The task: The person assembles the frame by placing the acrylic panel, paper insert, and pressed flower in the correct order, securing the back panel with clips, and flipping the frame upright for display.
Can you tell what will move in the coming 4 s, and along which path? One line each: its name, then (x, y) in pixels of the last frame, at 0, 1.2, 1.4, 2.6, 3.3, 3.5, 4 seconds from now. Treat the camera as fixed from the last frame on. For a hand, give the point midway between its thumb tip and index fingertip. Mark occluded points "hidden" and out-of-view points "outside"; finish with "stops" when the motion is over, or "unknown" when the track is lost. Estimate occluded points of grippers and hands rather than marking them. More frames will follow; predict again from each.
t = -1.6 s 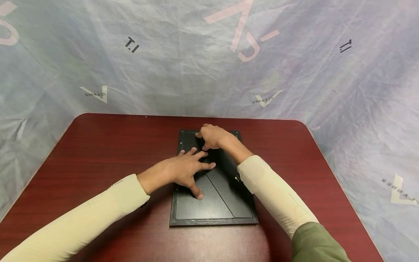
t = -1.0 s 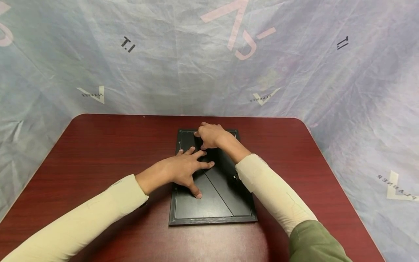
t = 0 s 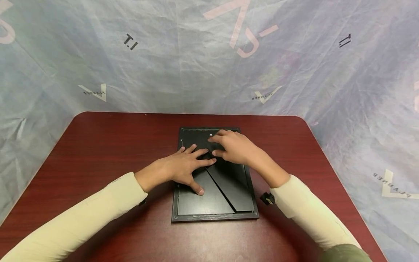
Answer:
right hand: (211, 148) (234, 210) (235, 211) (232, 206) (229, 194) stops

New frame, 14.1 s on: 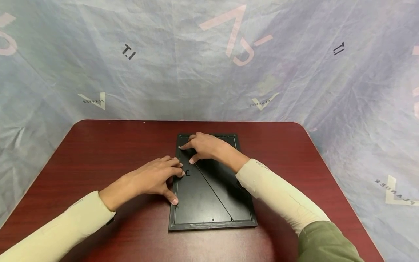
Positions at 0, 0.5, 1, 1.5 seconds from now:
left hand: (181, 190) (181, 190) (181, 172) (174, 160)
right hand: (185, 156) (185, 156) (199, 160) (238, 156)

